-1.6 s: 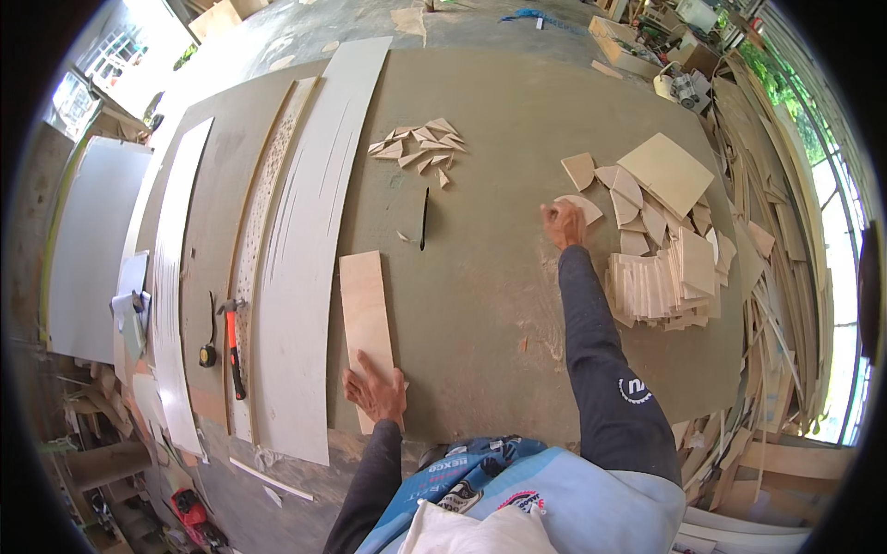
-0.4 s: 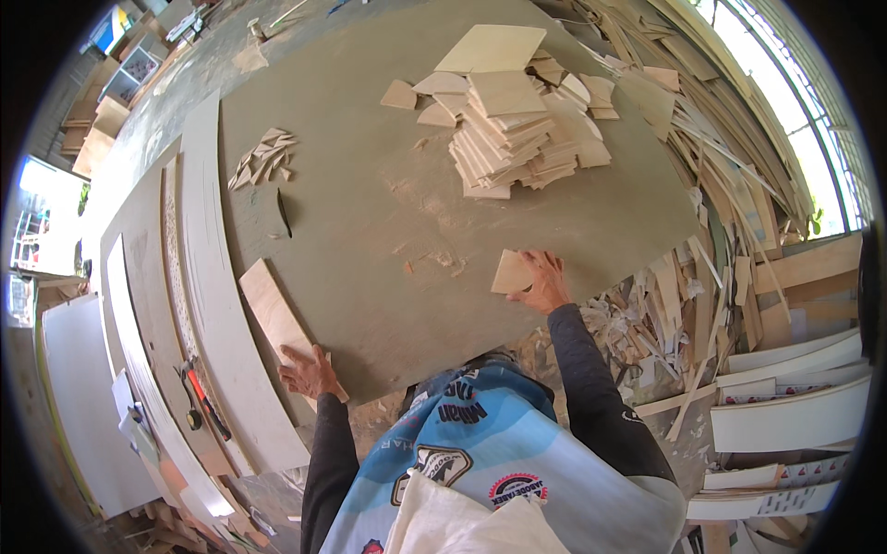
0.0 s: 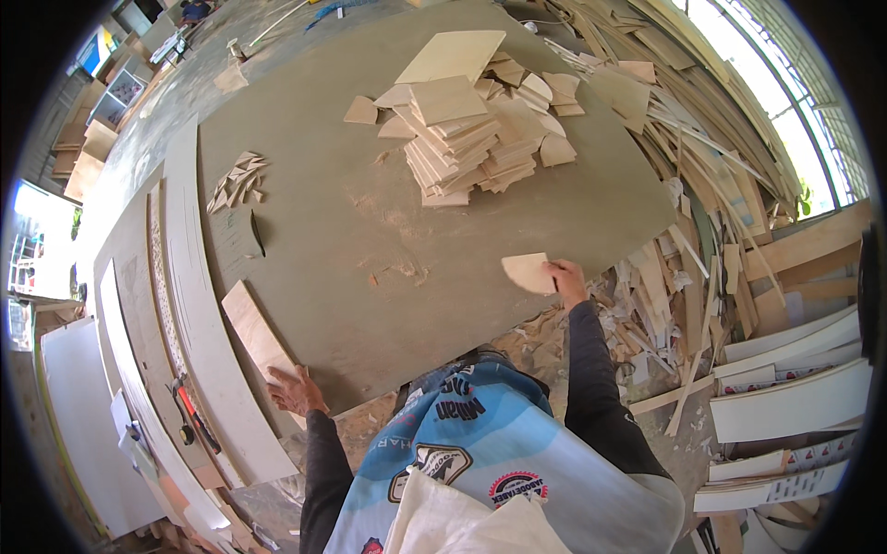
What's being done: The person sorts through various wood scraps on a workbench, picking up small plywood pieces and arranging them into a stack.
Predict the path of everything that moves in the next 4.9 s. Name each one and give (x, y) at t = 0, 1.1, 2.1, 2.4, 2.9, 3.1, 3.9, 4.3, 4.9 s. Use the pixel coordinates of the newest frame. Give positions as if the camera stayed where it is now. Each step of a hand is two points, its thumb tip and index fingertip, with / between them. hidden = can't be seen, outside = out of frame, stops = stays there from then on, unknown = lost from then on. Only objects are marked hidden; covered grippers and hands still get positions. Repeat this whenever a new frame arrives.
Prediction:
quarter-round plywood piece: (528, 271) (539, 92) (539, 92) (539, 92) hidden hidden hidden hidden hidden
small square plywood piece with pencil arc: hidden (523, 118) (375, 251) (375, 251) (380, 251) (376, 251) (314, 263) (315, 250) (312, 249)
long rectangular plywood board: (258, 341) (258, 341) (258, 341) (258, 341) (258, 341) (258, 341) (258, 341) (262, 342) (214, 271)
left hand: (299, 369)/(268, 369) (304, 362)/(271, 362) (310, 368)/(273, 369) (313, 370)/(276, 371) (319, 370)/(281, 371) (319, 373)/(281, 374) (321, 370)/(282, 371) (321, 374)/(284, 370) (249, 299)/(222, 289)
right hand: (544, 264)/(546, 265) (534, 114)/(552, 111) (340, 323)/(337, 328) (371, 311)/(378, 296) (383, 280)/(388, 242) (378, 273)/(383, 234) (322, 283)/(314, 250) (322, 271)/(317, 237) (319, 268)/(314, 236)

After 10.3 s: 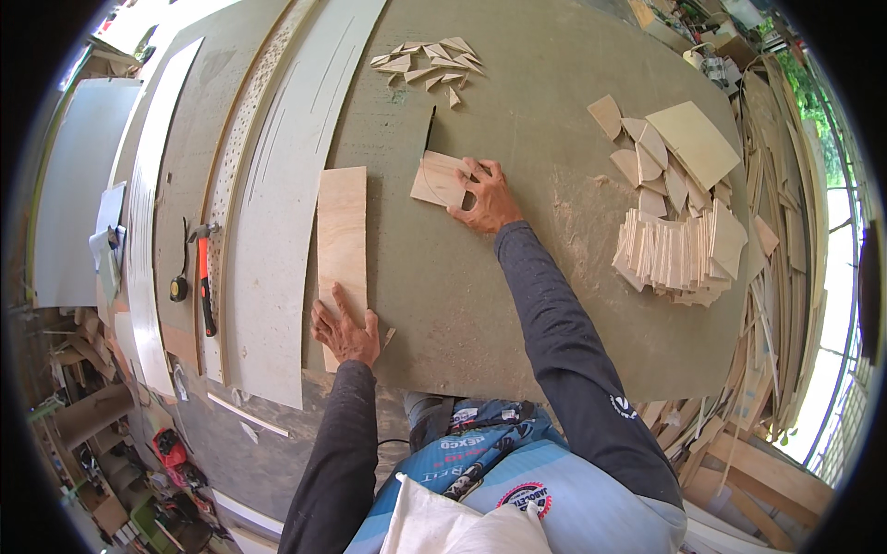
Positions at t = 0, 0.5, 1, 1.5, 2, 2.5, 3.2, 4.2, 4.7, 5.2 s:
small square plywood piece with pencil arc: (441, 180) (440, 179) (440, 178) (436, 176) (437, 175) (438, 170) (439, 158) (457, 142) (449, 178) (447, 181)
right hand: (453, 212)/(459, 174) (452, 209)/(460, 171) (442, 205)/(458, 169) (438, 203)/(456, 169) (437, 200)/(456, 169) (438, 196)/(455, 165) (439, 183)/(456, 153) (456, 170)/(471, 139) (457, 208)/(462, 173) (458, 211)/(459, 174)

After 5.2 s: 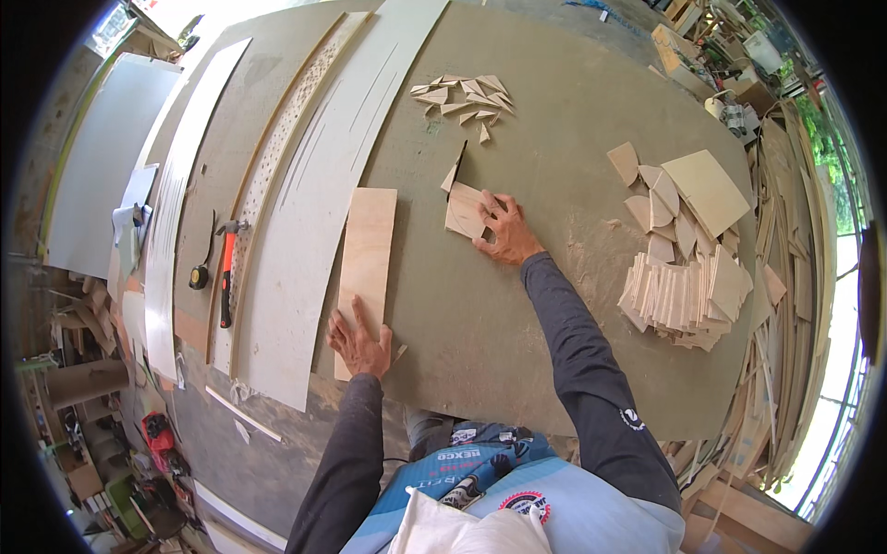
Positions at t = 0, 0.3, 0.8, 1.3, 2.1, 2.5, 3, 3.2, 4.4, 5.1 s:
right hand: (477, 242)/(481, 207) (475, 241)/(479, 207) (471, 238)/(479, 205) (471, 242)/(479, 209) (469, 241)/(477, 209) (471, 245)/(478, 211) (471, 244)/(479, 211) (470, 242)/(478, 210) (461, 234)/(474, 205) (459, 233)/(474, 204)

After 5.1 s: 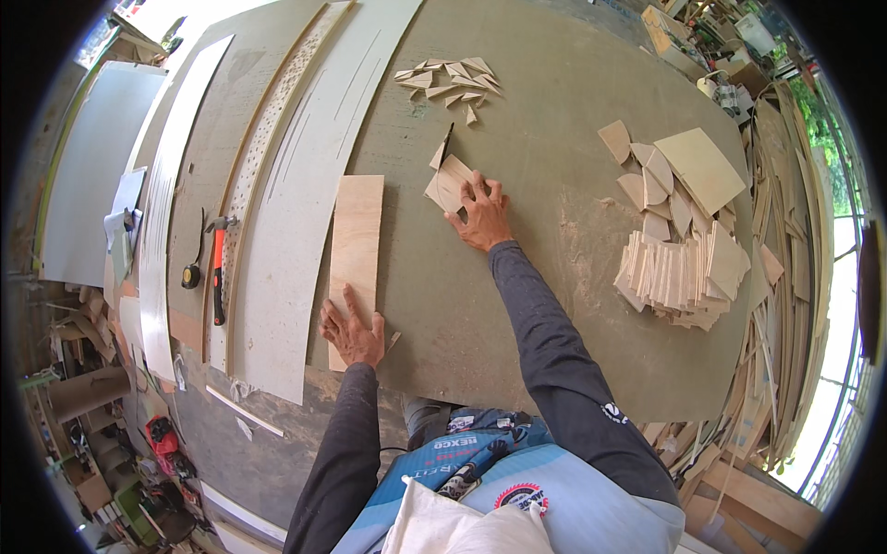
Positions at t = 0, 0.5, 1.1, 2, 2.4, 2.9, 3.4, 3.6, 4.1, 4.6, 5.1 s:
small square plywood piece with pencil arc: (452, 186) (454, 184) (456, 178) (465, 157) (457, 178) stops
right hand: (450, 217)/(464, 187) (450, 214)/(466, 184) (451, 208)/(467, 180) (455, 186)/(473, 159) (455, 208)/(467, 179) stops

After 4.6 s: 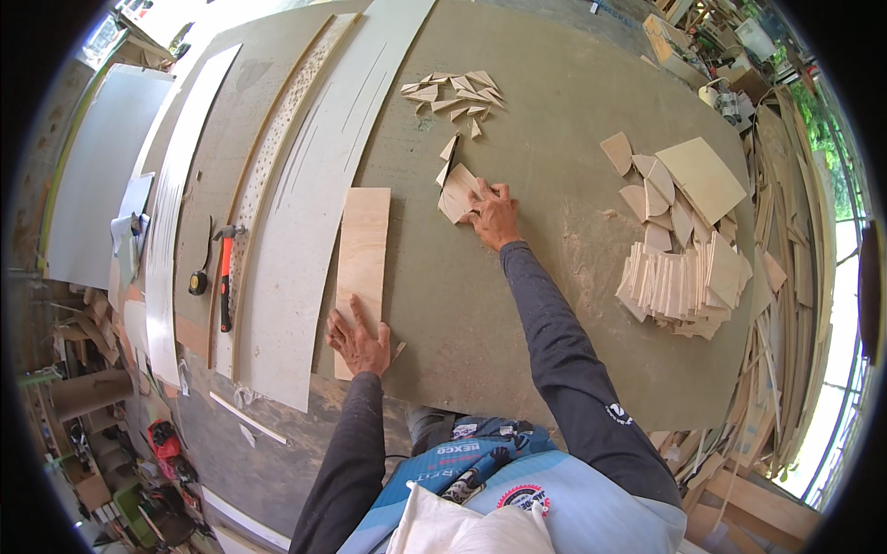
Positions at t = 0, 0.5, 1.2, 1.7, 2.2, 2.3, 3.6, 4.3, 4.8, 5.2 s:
right hand: (461, 219)/(470, 196) (459, 215)/(470, 196) (458, 217)/(469, 199) (457, 220)/(468, 201) (458, 216)/(468, 203) (460, 215)/(468, 203) (462, 207)/(469, 196) (461, 209)/(465, 197) (461, 207)/(460, 199) (461, 200)/(458, 193)

